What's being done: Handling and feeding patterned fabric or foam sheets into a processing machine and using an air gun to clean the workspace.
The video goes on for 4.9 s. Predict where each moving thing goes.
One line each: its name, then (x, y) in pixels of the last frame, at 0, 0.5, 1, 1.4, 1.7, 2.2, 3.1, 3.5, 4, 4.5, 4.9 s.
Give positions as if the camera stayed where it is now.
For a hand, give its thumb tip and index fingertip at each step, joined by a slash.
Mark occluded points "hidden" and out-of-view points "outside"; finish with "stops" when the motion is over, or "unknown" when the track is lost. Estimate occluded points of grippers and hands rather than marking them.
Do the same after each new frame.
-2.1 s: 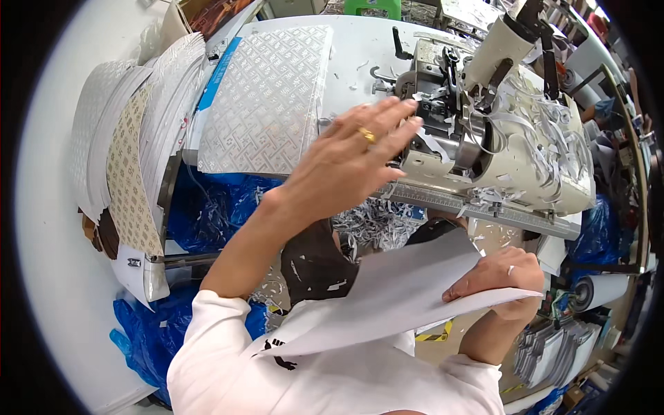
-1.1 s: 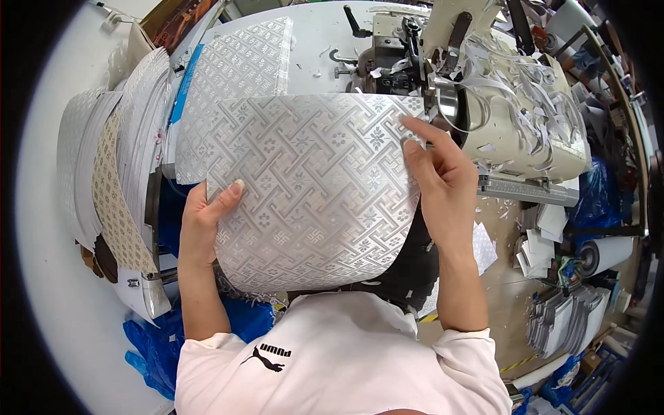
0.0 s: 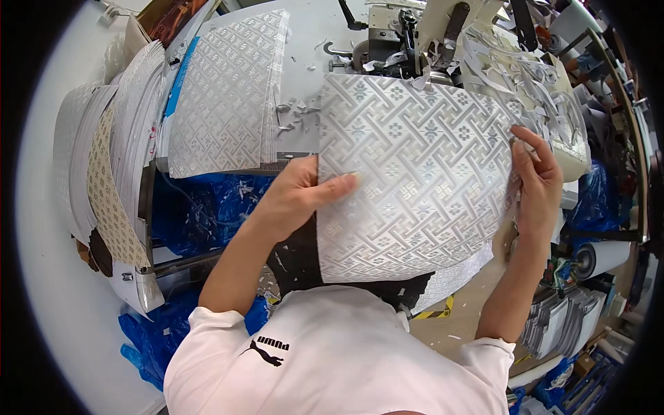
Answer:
silver patterned sheet: (415, 178) (555, 220) (536, 273) (459, 282) (435, 289) stops
silver patterned sheet: (228, 95) (228, 95) (228, 95) (228, 95) (205, 84) (283, 189) (465, 207) (309, 200) (313, 171) (445, 177) (506, 203)
left hand: (352, 180)/(360, 176) (470, 223)/(470, 205) (286, 156)/(280, 115) (254, 161)/(259, 131) (204, 155)/(201, 141) (274, 307)/(279, 290) (322, 248)/(348, 238) (229, 187)/(239, 173) (237, 155)/(248, 144) (390, 171)/(393, 173) (477, 211)/(479, 198)
right hand: (518, 143)/(513, 128) (589, 179)/(609, 153) (555, 344)/(558, 340) (451, 322)/(452, 325) (472, 266)/(466, 264) (321, 167)/(319, 147) (519, 279)/(536, 234) (402, 178)/(415, 135) (410, 139)/(414, 115) (536, 164)/(534, 140) (608, 177)/(623, 154)

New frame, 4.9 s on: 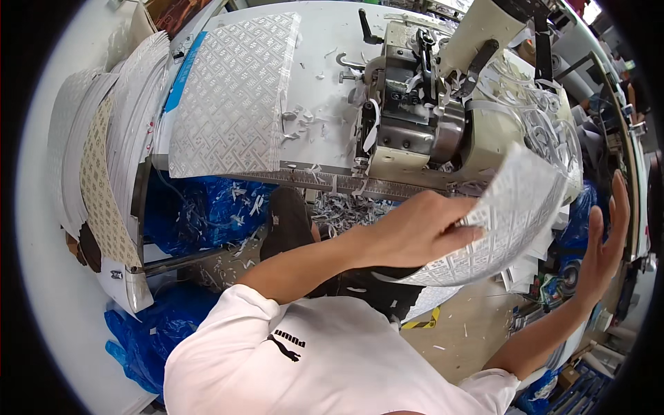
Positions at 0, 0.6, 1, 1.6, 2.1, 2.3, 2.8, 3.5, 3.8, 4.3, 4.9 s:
silver patterned sheet: (503, 223) (343, 218) (285, 200) (311, 194) (425, 201) (473, 200) (498, 258) (304, 201) (312, 179) (353, 174) (508, 200)
left hand: (475, 230)/(477, 217) (197, 224)/(200, 206) (146, 194)/(152, 175) (171, 183)/(176, 163) (324, 207)/(329, 190) (397, 210)/(402, 200) (447, 266)/(454, 245) (218, 185)/(227, 176) (224, 152)/(233, 149) (265, 150)/(274, 148) (460, 178)/(459, 181)
right hand: (601, 199)/(617, 178) (503, 208)/(500, 196) (409, 168)/(417, 138) (456, 157)/(460, 136) (556, 188)/(555, 169) (585, 196)/(584, 178) (593, 228)/(610, 179) (395, 176)/(401, 153) (406, 155)/(413, 133) (449, 154)/(453, 135) (575, 197)/(583, 181)

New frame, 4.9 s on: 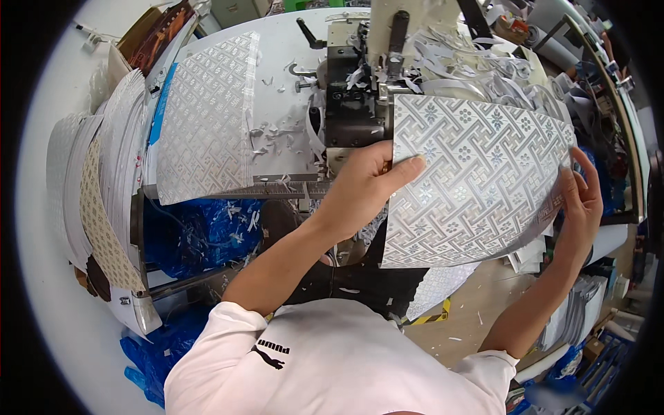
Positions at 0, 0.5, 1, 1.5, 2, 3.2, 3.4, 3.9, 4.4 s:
silver patterned sheet: (477, 182) (554, 294) (487, 292) (456, 259) stops
silver patterned sheet: (207, 119) (207, 119) (207, 119) (207, 119) (188, 131) (227, 209) (244, 221) (279, 215) (258, 213)
left hand: (423, 166)/(427, 170) (459, 284)/(480, 257) (222, 179)/(217, 150) (213, 182)/(216, 159) (225, 182)/(228, 164) (185, 208)/(174, 190) (198, 212)/(193, 191) (230, 201)/(229, 182) (211, 206)/(209, 186)
right hand: (562, 169)/(569, 150) (571, 294)/(580, 288) (472, 345)/(471, 347) (443, 284)/(445, 280) (350, 257)/(344, 248) (326, 228)/(322, 191) (339, 201)/(345, 155) (376, 200)/(387, 165) (355, 196)/(362, 158)

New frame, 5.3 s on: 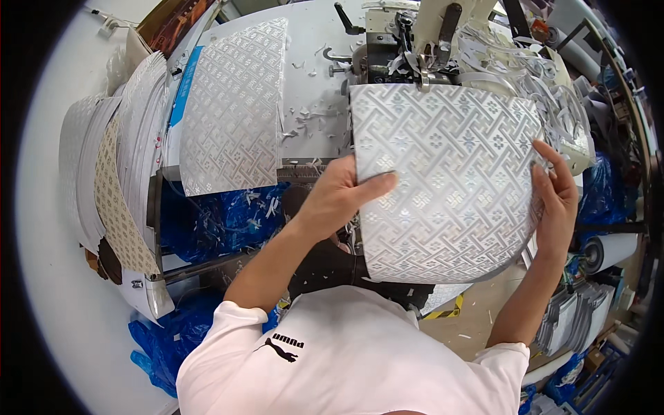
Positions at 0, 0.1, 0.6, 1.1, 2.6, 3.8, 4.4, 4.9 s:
silver patterned sheet: (446, 185) (472, 182) (536, 232) (340, 199) (419, 179) (345, 183) (317, 180) (361, 171)
left hand: (393, 180)/(399, 174) (428, 178)/(433, 173) (456, 262)/(471, 235) (194, 223)/(192, 202) (309, 158)/(315, 141) (238, 225)/(239, 206) (227, 168)/(238, 163) (272, 163)/(283, 161)
right hand: (534, 168)/(534, 143) (558, 169)/(558, 146) (571, 200)/(586, 148) (489, 167)/(490, 150) (561, 162)/(560, 145) (425, 185)/(426, 164) (394, 130)/(399, 111) (453, 129)/(455, 112)

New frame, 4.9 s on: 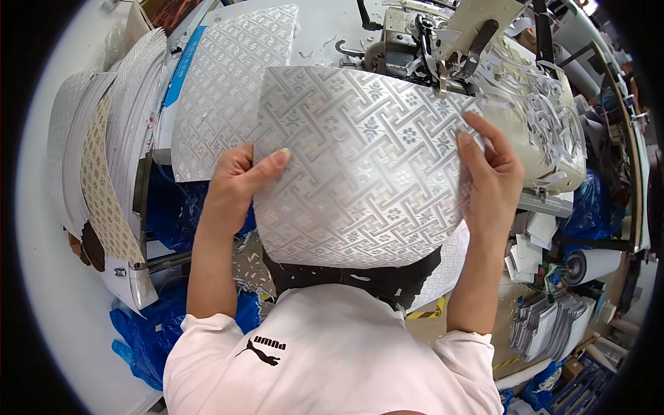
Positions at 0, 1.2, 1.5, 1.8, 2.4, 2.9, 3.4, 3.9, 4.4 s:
silver patterned sheet: (363, 168) (550, 284) (505, 303) (469, 272) stops
silver patterned sheet: (223, 88) (223, 88) (223, 88) (223, 88) (230, 73) (288, 135) (327, 195) (307, 187) (363, 188)
left hand: (278, 152)/(288, 151) (314, 183)/(321, 158) (250, 175)/(258, 140) (246, 176)/(253, 137) (180, 143)/(177, 150) (228, 251)/(219, 219) (226, 197)/(225, 178) (240, 179)/(245, 168) (292, 184)/(299, 175)
right hand: (464, 137)/(467, 121) (563, 335)/(563, 335) (459, 335)/(459, 334) (439, 307)/(439, 309) (379, 229)/(371, 224) (281, 199)/(275, 174) (400, 223)/(441, 156) (409, 170)/(419, 136) (458, 169)/(462, 141)

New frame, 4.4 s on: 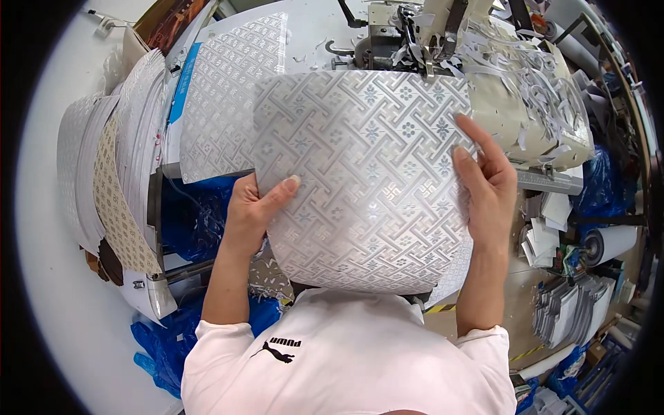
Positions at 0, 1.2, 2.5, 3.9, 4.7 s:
silver patterned sheet: (363, 182) (585, 297) (266, 178) (280, 176) (290, 166)
left hand: (294, 184)/(301, 175) (340, 236)/(353, 226) (164, 190)/(171, 175) (151, 195)/(158, 179) (155, 176)/(161, 158)
right hand: (456, 153)/(458, 124) (535, 271)/(556, 227) (400, 149)/(407, 118) (388, 161)/(393, 130) (418, 126)/(420, 104)

